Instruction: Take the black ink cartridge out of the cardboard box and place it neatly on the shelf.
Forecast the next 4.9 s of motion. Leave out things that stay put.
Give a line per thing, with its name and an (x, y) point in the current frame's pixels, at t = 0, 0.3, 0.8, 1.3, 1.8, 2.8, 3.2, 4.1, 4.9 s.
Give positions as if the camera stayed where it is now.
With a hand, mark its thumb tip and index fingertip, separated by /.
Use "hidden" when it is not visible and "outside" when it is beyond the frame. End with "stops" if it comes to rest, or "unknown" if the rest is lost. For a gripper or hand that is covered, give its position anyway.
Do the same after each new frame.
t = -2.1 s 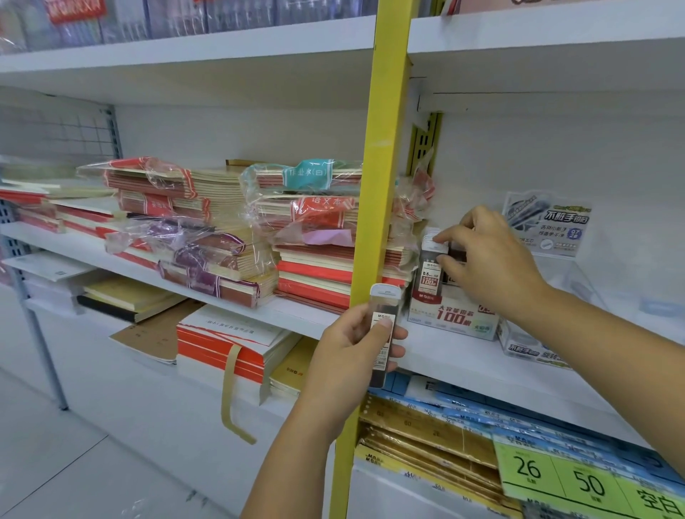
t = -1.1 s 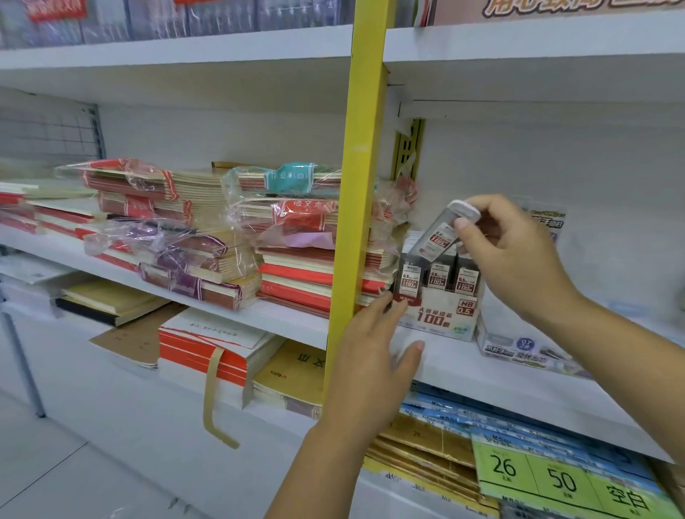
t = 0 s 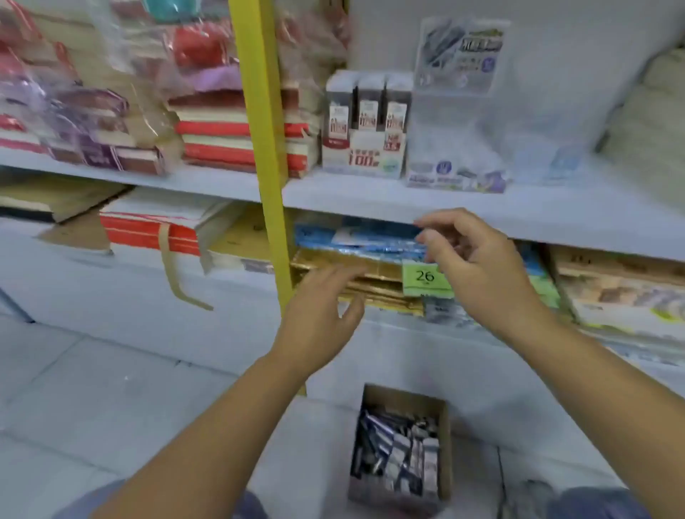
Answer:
black refill case with white cap: hidden hidden (378, 491) (383, 470) (473, 426) (451, 432) (417, 407) (395, 55) (366, 109)
left hand: (359, 296)/(364, 269) (359, 445)/(347, 413) (357, 477)/(357, 449) (358, 477)/(358, 449) (426, 466)/(408, 439) (392, 424)/(397, 420) (418, 388)/(418, 381) (320, 167)/(321, 154) (329, 160)/(327, 145)
right hand: (422, 234)/(411, 227) (410, 432)/(401, 420) (397, 495)/(386, 480) (391, 465)/(392, 440) (487, 433)/(485, 422) (466, 436)/(464, 422) (431, 396)/(430, 370) (407, 37)/(415, 19) (379, 77)/(380, 59)

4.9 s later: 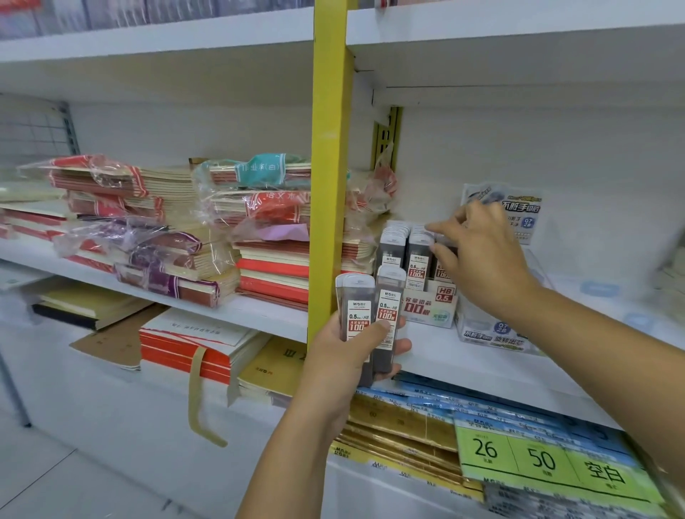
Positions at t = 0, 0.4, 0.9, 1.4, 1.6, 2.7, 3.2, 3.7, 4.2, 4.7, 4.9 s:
black refill case with white cap: (386, 317) (416, 286) (425, 255) (418, 266) (417, 267) hidden hidden hidden hidden hidden hidden
black refill case with white cap: (358, 325) (368, 328) (362, 323) (383, 322) (394, 321) (416, 266) (417, 265) (417, 265) hidden hidden hidden
black refill case with white cap: hidden hidden hidden hidden hidden (381, 332) (395, 332) (436, 226) (421, 263) (417, 268) (417, 268)
black refill case with white cap: hidden hidden hidden (358, 319) (366, 321) (357, 318) (371, 318) (359, 324) (361, 324) (388, 319) (416, 318)
left hand: (386, 317)/(384, 300) (398, 317)/(395, 302) (383, 333)/(389, 321) (392, 325)/(390, 308) (399, 323)/(396, 307) (377, 318)/(385, 301) (394, 318)/(400, 300) (362, 310)/(382, 303) (365, 310)/(382, 299) (391, 313)/(404, 310) (420, 314)/(433, 311)
right hand: (433, 239)/(432, 222) (430, 255)/(425, 249) (432, 235)/(435, 218) (432, 247)/(430, 225) (423, 260)/(410, 252) (419, 252)/(420, 229) (398, 301)/(389, 282) (453, 205)/(454, 191) (422, 247)/(428, 231) (440, 260)/(427, 246) (426, 289)/(419, 268)

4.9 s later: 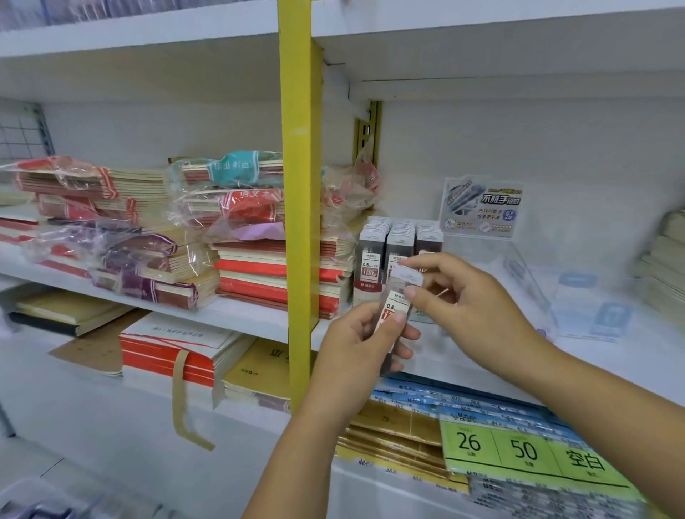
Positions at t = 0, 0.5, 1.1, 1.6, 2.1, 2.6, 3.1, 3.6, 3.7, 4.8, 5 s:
black refill case with white cap: (395, 315) (446, 230) (428, 264) stops
black refill case with white cap: hidden hidden hidden hidden hidden hidden hidden outside outside (456, 363) (469, 281)
black refill case with white cap: hidden hidden hidden hidden hidden hidden hidden hidden hidden (435, 349) (383, 326)
black refill case with white cap: hidden hidden hidden hidden hidden hidden hidden hidden hidden (421, 341) (367, 311)
black refill case with white cap: hidden hidden hidden hidden hidden hidden hidden hidden hidden (410, 340) (355, 310)
left hand: (399, 310)/(411, 307) (409, 315)/(398, 270) (405, 328)/(402, 283) outside/(396, 504) outside outside outside outside outside (438, 351)/(458, 371) (382, 319)/(390, 329)
right hand: (402, 286)/(394, 265) (457, 210)/(455, 192) (434, 251)/(430, 227) (465, 492)/(457, 491) outside outside outside outside outside (458, 353)/(476, 318) (472, 271)/(498, 245)

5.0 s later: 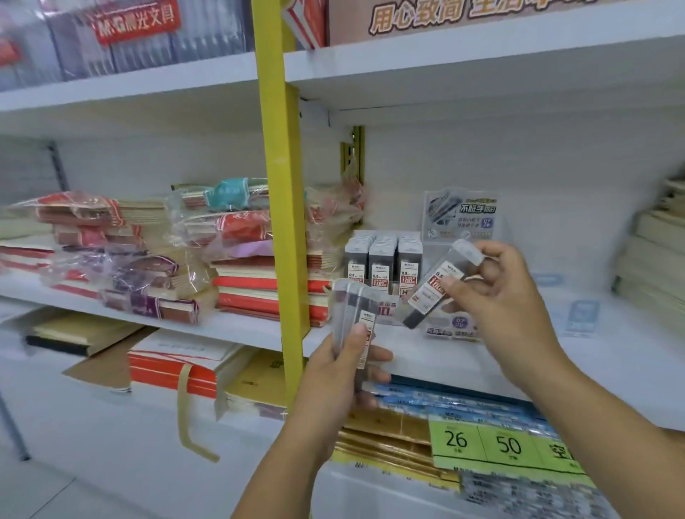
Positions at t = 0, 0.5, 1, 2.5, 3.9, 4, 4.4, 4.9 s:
black refill case with white cap: (438, 285) (407, 273) hidden hidden hidden hidden hidden hidden
black refill case with white cap: (365, 330) (341, 311) (366, 313) hidden hidden hidden hidden hidden
black refill case with white cap: (350, 317) (322, 302) (346, 298) (357, 304) (353, 272) (353, 274) (346, 268) (346, 268)
black refill case with white cap: (338, 316) (311, 301) (333, 296) (340, 292) (306, 302) (308, 304) (341, 303) (413, 246)
left hand: (361, 323)/(374, 333) (338, 299)/(352, 304) (362, 299)/(382, 308) (363, 292)/(375, 303) (314, 308)/(323, 304) (320, 311)/(322, 307) (365, 321)/(351, 302) (379, 322)/(368, 276)
right hand: (441, 275)/(460, 250) (408, 264)/(410, 241) (365, 285)/(363, 269) (370, 274)/(364, 258) (357, 261)/(354, 240) (363, 261)/(359, 237) (348, 281)/(348, 263) (428, 234)/(419, 212)

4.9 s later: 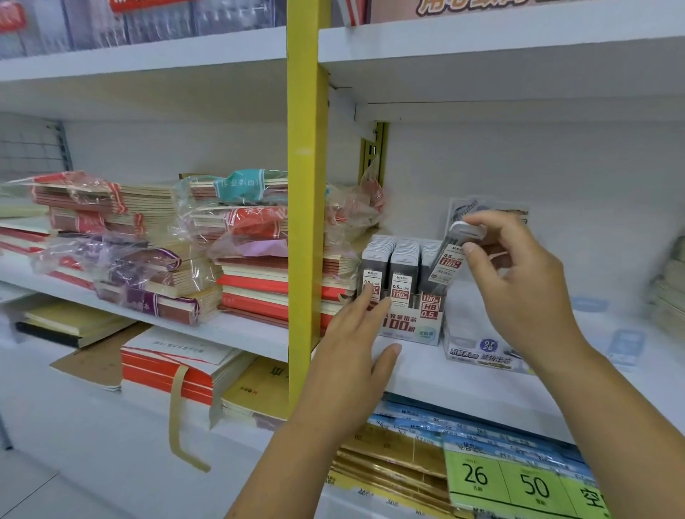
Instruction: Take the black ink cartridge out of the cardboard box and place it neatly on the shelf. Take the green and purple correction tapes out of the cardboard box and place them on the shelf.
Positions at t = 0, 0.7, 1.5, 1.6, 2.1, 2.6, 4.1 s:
black refill case with white cap: (449, 258) (447, 268) (433, 294) stops
left hand: (399, 339)/(389, 286) (397, 348)/(392, 295) (396, 352)/(394, 302) (389, 363)/(395, 323) outside outside outside
right hand: (463, 245)/(457, 220) (463, 252)/(453, 225) (447, 286)/(447, 244) (455, 295)/(449, 255) outside outside outside

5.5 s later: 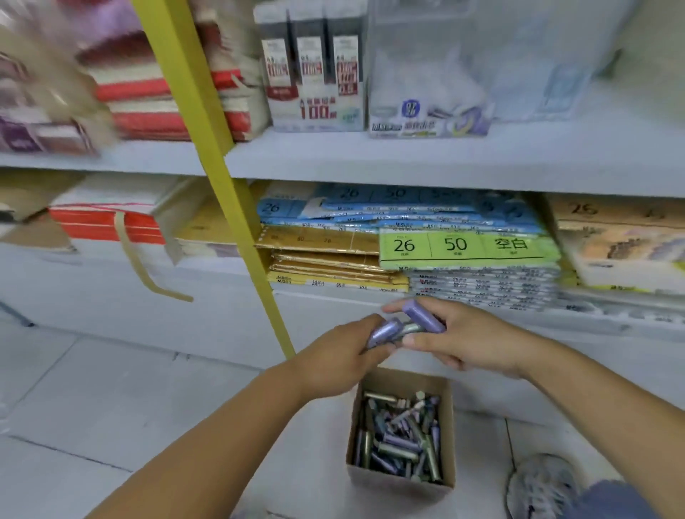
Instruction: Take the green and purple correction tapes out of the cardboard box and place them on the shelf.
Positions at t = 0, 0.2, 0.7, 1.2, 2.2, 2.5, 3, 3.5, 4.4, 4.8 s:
purple correction tape tube: (424, 317) (443, 259) (469, 121) (420, 15) (385, 78) (387, 60) stops
green correction tape tube: (405, 331) (394, 261) (413, 66) (315, 55) (319, 57) (351, 46) (382, 45) outside (417, 46) (417, 46)
purple correction tape tube: (383, 333) (364, 270) (370, 111) (299, 100) (302, 100) (323, 94) (318, 84) (339, 86) (366, 80) (423, 69)
left hand: (395, 345)/(393, 334) (388, 277)/(384, 287) (416, 106)/(416, 136) (328, 76)/(337, 95) (336, 81)/(334, 130) (362, 72)/(367, 109) (372, 85)/(367, 69) (355, 94)/(352, 97) (372, 90)/(385, 72) (406, 100)/(412, 78)
right hand: (401, 336)/(385, 310) (416, 270)/(399, 236) (453, 133)/(442, 103) (419, 9)/outside (382, 91)/(381, 56) (385, 14)/outside (411, 49)/(393, 24) outside (461, 1)/outside (441, 16)/outside

